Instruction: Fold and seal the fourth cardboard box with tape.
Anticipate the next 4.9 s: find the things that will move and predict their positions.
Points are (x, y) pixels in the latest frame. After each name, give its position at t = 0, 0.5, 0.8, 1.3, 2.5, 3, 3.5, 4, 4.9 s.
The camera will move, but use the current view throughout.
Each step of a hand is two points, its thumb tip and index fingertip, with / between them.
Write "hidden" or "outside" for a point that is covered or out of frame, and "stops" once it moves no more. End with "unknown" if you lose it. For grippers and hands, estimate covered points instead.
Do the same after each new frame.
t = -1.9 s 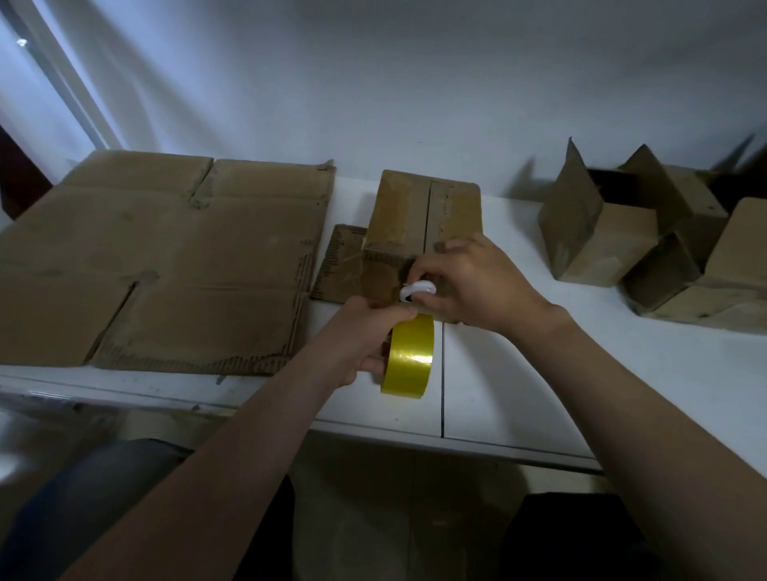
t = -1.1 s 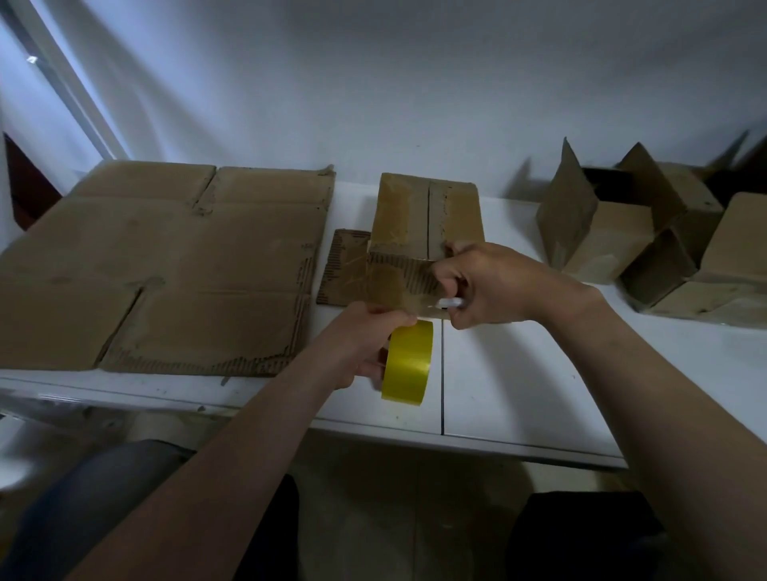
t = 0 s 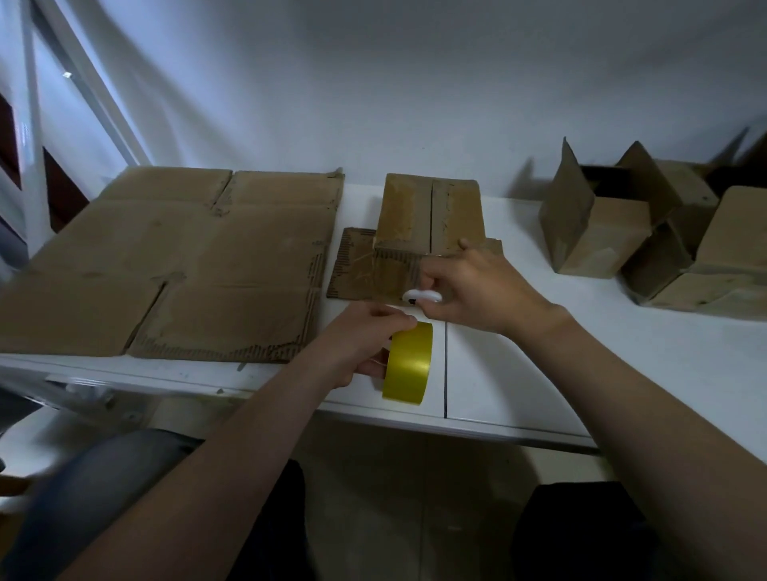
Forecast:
yellow tape roll: (407, 363) (400, 366) (385, 358) (372, 385) (374, 343) (372, 334) (378, 325) (418, 293) (458, 290)
small white box cutter: (422, 296) (447, 311) (491, 325) (408, 336) (468, 335) stops
left hand: (417, 318)/(410, 318) (411, 321)/(404, 322) (401, 315)/(394, 314) (398, 340)/(395, 337) (395, 303)/(392, 295) (389, 296)/(390, 292) (384, 263)/(384, 278) (393, 257)/(403, 265) (405, 243)/(405, 244)
right hand: (421, 297)/(436, 293) (443, 319)/(447, 310) (464, 332)/(466, 335) (410, 349)/(393, 320) (428, 234)/(414, 229) (419, 281)/(422, 227) (413, 262)/(424, 213) (403, 296)/(431, 254) (441, 298)/(435, 272)

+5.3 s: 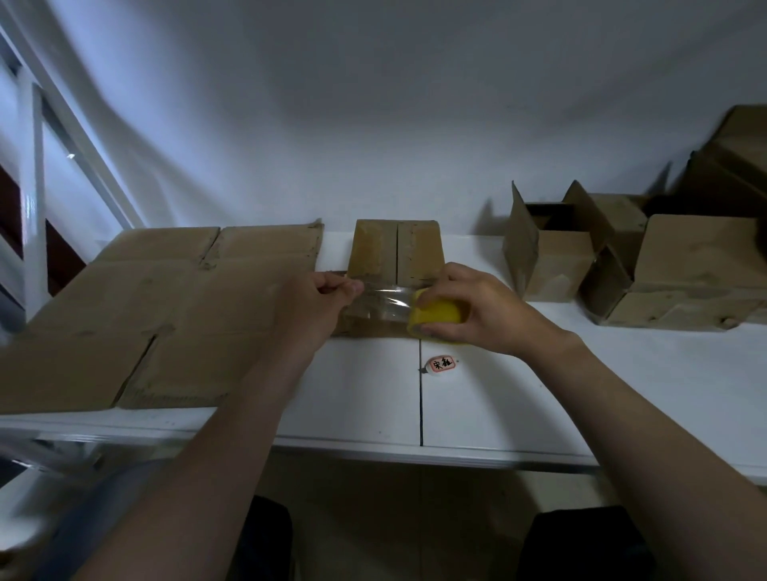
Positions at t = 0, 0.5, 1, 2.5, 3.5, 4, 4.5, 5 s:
yellow tape roll: (437, 316) (438, 321) (461, 305) (468, 290) (468, 295) stops
left hand: (357, 279)/(357, 283) (355, 283)/(356, 285) (325, 267)/(326, 261) (346, 270)/(349, 272) (358, 294)/(362, 256) (455, 305)/(437, 269) (395, 295)/(372, 262) (371, 266)/(356, 250)
right hand: (420, 330)/(417, 304) (425, 334)/(419, 310) (454, 318)/(457, 291) (453, 302)/(454, 278) (453, 306)/(453, 281) stops

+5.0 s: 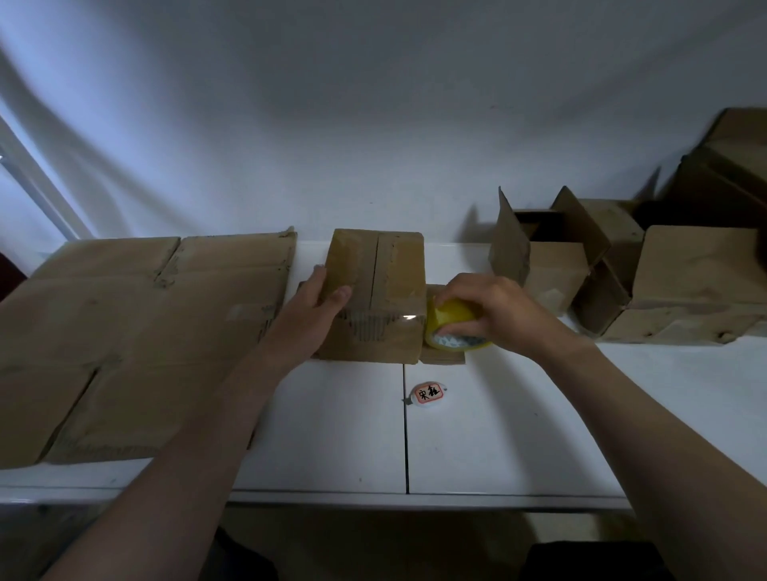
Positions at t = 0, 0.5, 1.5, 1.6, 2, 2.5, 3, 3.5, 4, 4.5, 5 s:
yellow tape roll: (457, 323) (483, 324) (483, 324) (483, 324) (483, 324) (473, 338) (479, 342) (464, 349) (437, 344) (401, 345) (411, 349)
small cardboard box with taped seam: (374, 295) (375, 308) (376, 302) (376, 302) (376, 302) (376, 302) (380, 296) (381, 295) (384, 284) (370, 273) (374, 270)
left hand: (347, 288)/(330, 267) (385, 324)/(374, 308) (326, 329)/(329, 341) (354, 343)/(338, 338) (381, 365)/(344, 308) (414, 353)/(368, 296) (430, 335)/(428, 304) (431, 324)/(427, 311) (395, 312)/(401, 302) (366, 296)/(368, 283) (409, 329)/(387, 334)
right hand: (437, 334)/(435, 305) (396, 312)/(386, 274) (371, 327)/(362, 288) (369, 327)/(361, 287) (374, 329)/(364, 285) (473, 346)/(475, 308) (462, 340)/(448, 306) (440, 345)/(430, 325) (433, 343)/(414, 306) (393, 359)/(393, 314) (441, 333)/(406, 313)

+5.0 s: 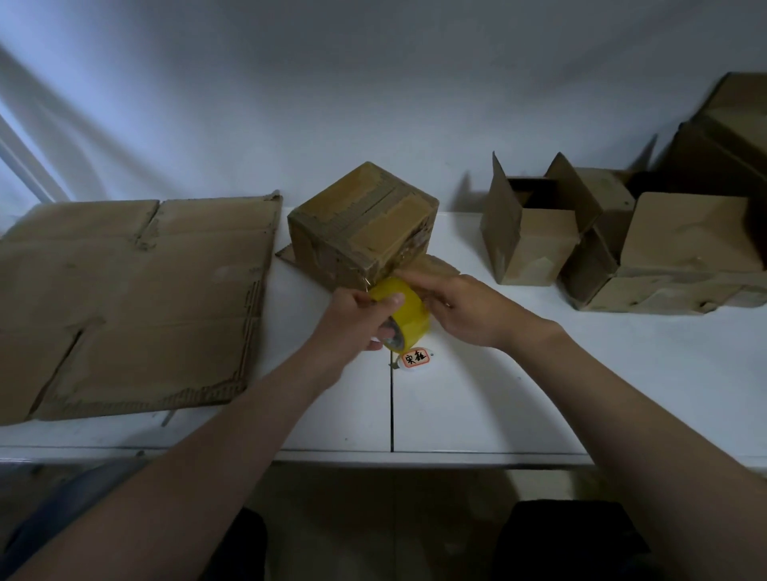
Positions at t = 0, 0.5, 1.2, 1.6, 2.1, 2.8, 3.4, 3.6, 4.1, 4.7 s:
yellow tape roll: (399, 314) (375, 304) (343, 293) (343, 295) (321, 379) (318, 401) (331, 412) (332, 412) (331, 411) (289, 429)
small cardboard box with taped seam: (363, 234) (372, 236) (363, 233) (362, 237) (380, 313) (382, 312) (374, 312) stops
small white box cutter: (413, 357) (413, 361) (434, 229) (406, 211) (427, 291) (314, 314) (324, 330) (322, 336) (329, 338) (381, 296)
left hand: (398, 294)/(375, 300) (372, 284)/(348, 279) (336, 265)/(319, 249) (336, 272)/(337, 262) (321, 337)/(327, 336) (328, 342)/(332, 344) (330, 353)/(336, 352) (330, 354)/(335, 353) (330, 353)/(332, 354) (317, 374)/(314, 372)
right hand: (430, 298)/(395, 278) (415, 370)/(429, 358) (433, 228)/(443, 212) (406, 210)/(406, 210) (423, 280)/(430, 289) (310, 308)/(316, 308) (321, 338)/(313, 321) (318, 344)/(310, 327) (323, 341)/(314, 337) (375, 298)/(379, 292)

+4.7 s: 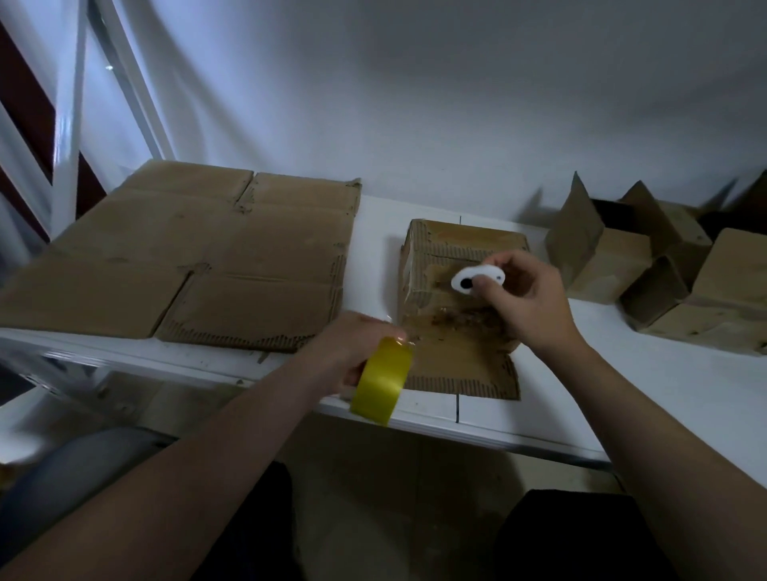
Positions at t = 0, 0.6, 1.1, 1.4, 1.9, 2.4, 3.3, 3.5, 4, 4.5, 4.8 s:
yellow tape roll: (381, 380) (363, 311) (371, 314) (375, 304) (385, 308) (384, 299) (433, 335) (430, 303) (435, 302) (414, 273) (402, 266)
small cardboard box with taped seam: (461, 300) (461, 300) (461, 300) (461, 300) (461, 300) (463, 290) (478, 296) (472, 286) (475, 268) (507, 267) (508, 261)
small white box cutter: (477, 279) (469, 264) (463, 253) (463, 253) (464, 252) (478, 253) (501, 254) (515, 257) (517, 240) (518, 265) (533, 255)
left hand: (410, 337)/(402, 337) (400, 273)/(387, 272) (417, 286)/(396, 279) (418, 291)/(395, 275) (421, 294)/(401, 276) (420, 287)/(396, 269) (450, 303)/(443, 289) (454, 258)/(434, 248) (441, 264)/(431, 249) (444, 261)/(407, 227) (422, 257)/(395, 223)
right hand: (474, 279)/(479, 274) (419, 264)/(411, 270) (422, 305)/(418, 270) (428, 285)/(418, 271) (422, 285)/(417, 273) (460, 257)/(452, 238) (490, 261)/(501, 262) (508, 260)/(512, 259) (509, 240)/(525, 265) (508, 266)/(521, 285) (524, 259)/(529, 272)

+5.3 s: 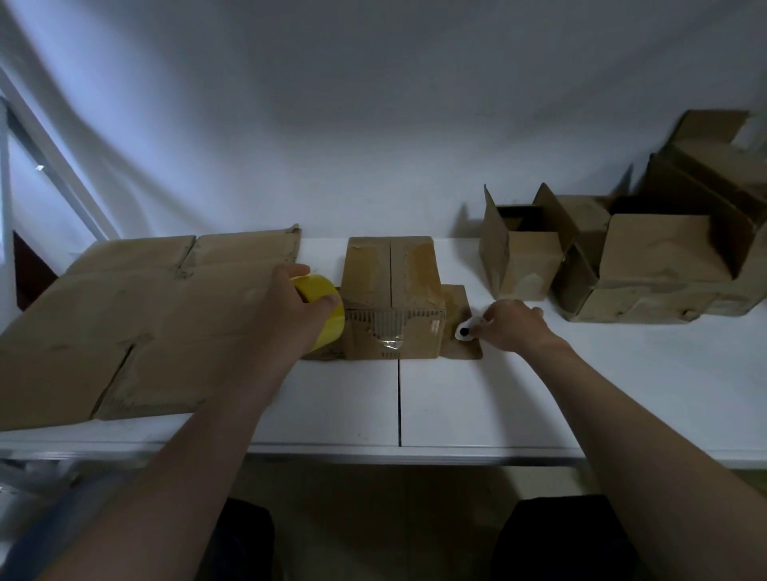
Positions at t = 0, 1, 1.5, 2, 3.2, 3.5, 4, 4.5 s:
yellow tape roll: (318, 313) (418, 267) (426, 282) (458, 297) (471, 315) (465, 315) (460, 314) (457, 316)
left hand: (334, 287)/(307, 262) (384, 237)/(389, 239) (363, 251)/(362, 248) (335, 251)/(335, 252) (327, 304)/(327, 303) (335, 300)/(341, 299) (328, 301)/(341, 310) (438, 316)/(437, 270)
right hand: (464, 328)/(485, 332) (423, 278)/(420, 247) (431, 305)/(411, 281) (439, 303)/(434, 271) (461, 329)/(453, 308) (452, 330)/(447, 307) (446, 327)/(443, 305) (442, 326)/(443, 308)

